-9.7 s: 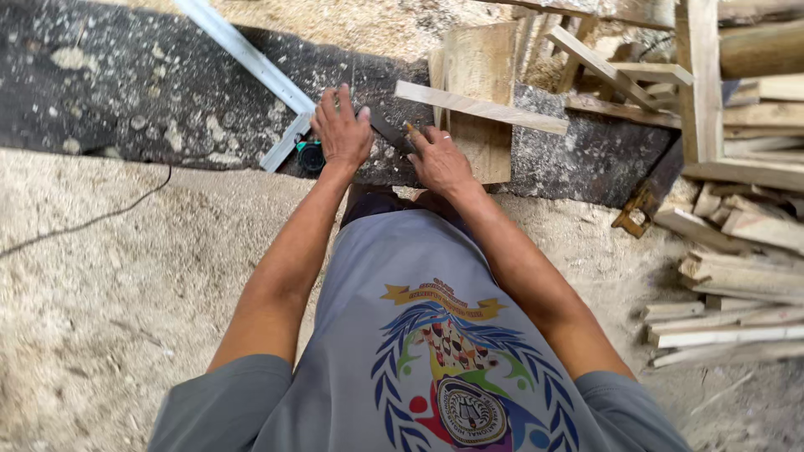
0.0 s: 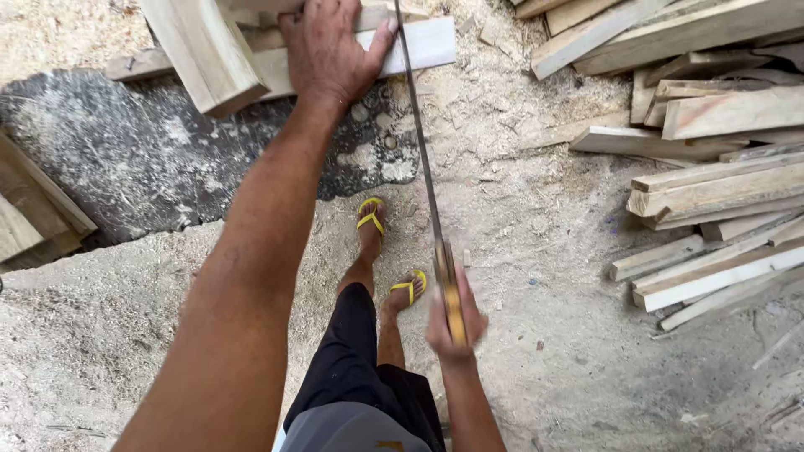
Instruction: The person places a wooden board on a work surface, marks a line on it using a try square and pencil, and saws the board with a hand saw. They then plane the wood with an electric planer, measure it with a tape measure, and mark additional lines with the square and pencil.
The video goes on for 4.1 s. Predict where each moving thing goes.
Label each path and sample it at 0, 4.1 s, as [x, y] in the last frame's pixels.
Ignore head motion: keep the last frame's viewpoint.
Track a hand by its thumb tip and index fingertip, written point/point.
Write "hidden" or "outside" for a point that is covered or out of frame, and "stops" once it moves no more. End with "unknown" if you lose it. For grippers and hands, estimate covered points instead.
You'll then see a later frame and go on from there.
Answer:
hand saw with wooden handle: [430, 188] [429, 230]
right hand: [438, 272]/[459, 248] [440, 314]/[462, 280]

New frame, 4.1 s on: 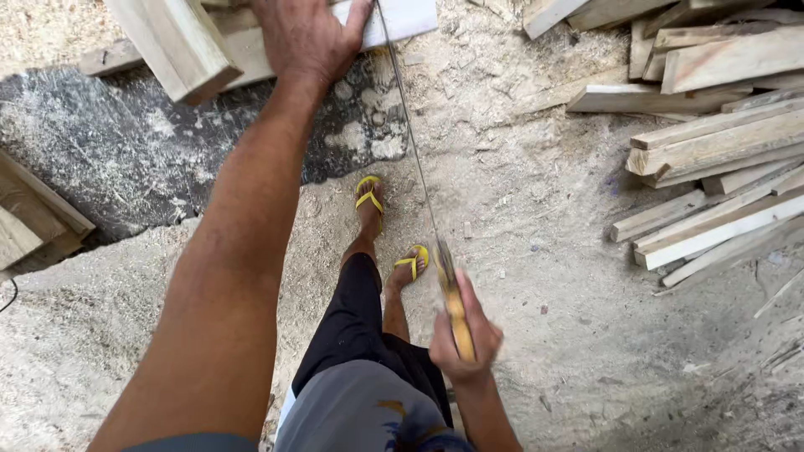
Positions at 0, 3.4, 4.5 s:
hand saw with wooden handle: [426, 201] [430, 113] [376, 207]
right hand: [443, 283]/[462, 248] [428, 192]/[453, 157] [386, 291]/[401, 254]

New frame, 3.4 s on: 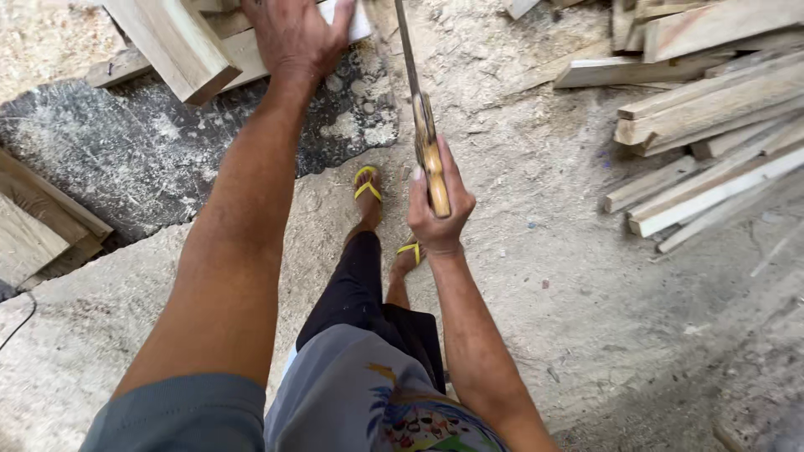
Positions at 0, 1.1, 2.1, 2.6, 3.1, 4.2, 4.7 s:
narrow wooden strip: hidden [253, 259] outside outside outside outside outside
hand saw with wooden handle: [418, 94] [345, 257] outside outside outside outside outside
right hand: [422, 170]/[443, 134] [390, 265]/[401, 228] [39, 425]/outside outside outside outside outside

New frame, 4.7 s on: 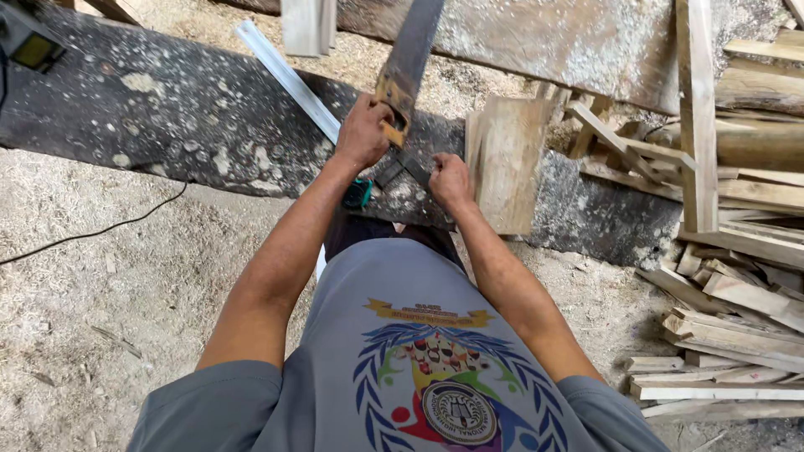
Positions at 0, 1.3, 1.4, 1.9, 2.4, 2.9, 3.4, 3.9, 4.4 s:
hand saw with wooden handle: [408, 60] [406, 90] stops
wide pale wooden board: [509, 166] [529, 167] [523, 167] [482, 165] [489, 181] [493, 184] [496, 177] [497, 179] [491, 173]
small dark try square: [408, 164] [408, 164] [408, 164] [408, 164] [408, 164] [408, 164] [411, 168] [413, 171] [409, 188]
yellow pencil: hidden hidden hidden hidden hidden hidden [436, 181] [445, 195] [529, 223]
left hand: [387, 123]/[386, 119] [504, 162]/[486, 151] [500, 179]/[485, 139] [432, 155]/[419, 148] [425, 165]/[426, 163] [440, 173]/[428, 164] [434, 166]/[429, 155] [394, 181]/[382, 160] [389, 175]/[381, 153]
right hand: [436, 161]/[432, 152] [571, 227]/[514, 184] [576, 219]/[518, 182] [545, 186]/[530, 180] [525, 201]/[537, 197] [421, 223]/[435, 204] [433, 191]/[434, 183] [435, 211]/[433, 194] [518, 219]/[521, 220]

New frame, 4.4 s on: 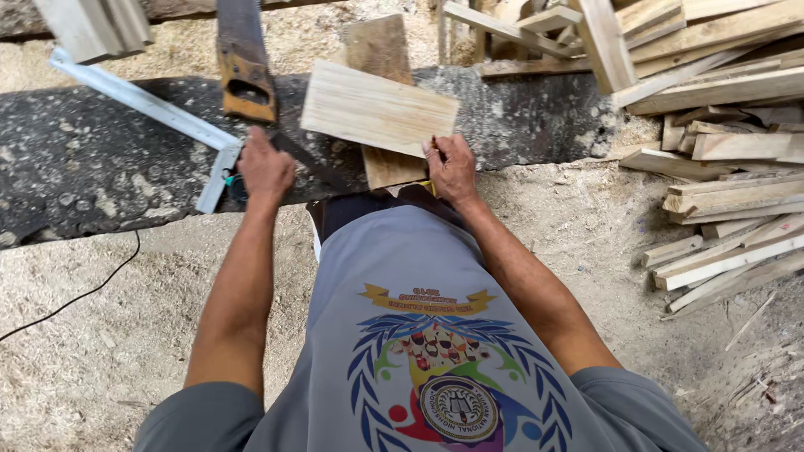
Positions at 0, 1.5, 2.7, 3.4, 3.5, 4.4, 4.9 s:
wide pale wooden board: [379, 109] [360, 111] [355, 119] stops
small dark try square: [301, 157] [439, 103] [446, 98] [448, 89] stops
yellow pencil: [433, 146] [473, 145] [449, 87] [452, 86] [452, 86] [456, 90] [458, 102]
left hand: [284, 152]/[264, 133] [423, 72]/[425, 45] [433, 106]/[415, 55] [437, 108]/[419, 56] stops
right hand: [425, 147]/[430, 147] [459, 138]/[458, 133] [449, 93]/[446, 75] [452, 90]/[446, 75] [454, 89]/[447, 75] [460, 92]/[452, 79] [462, 103]/[454, 92]

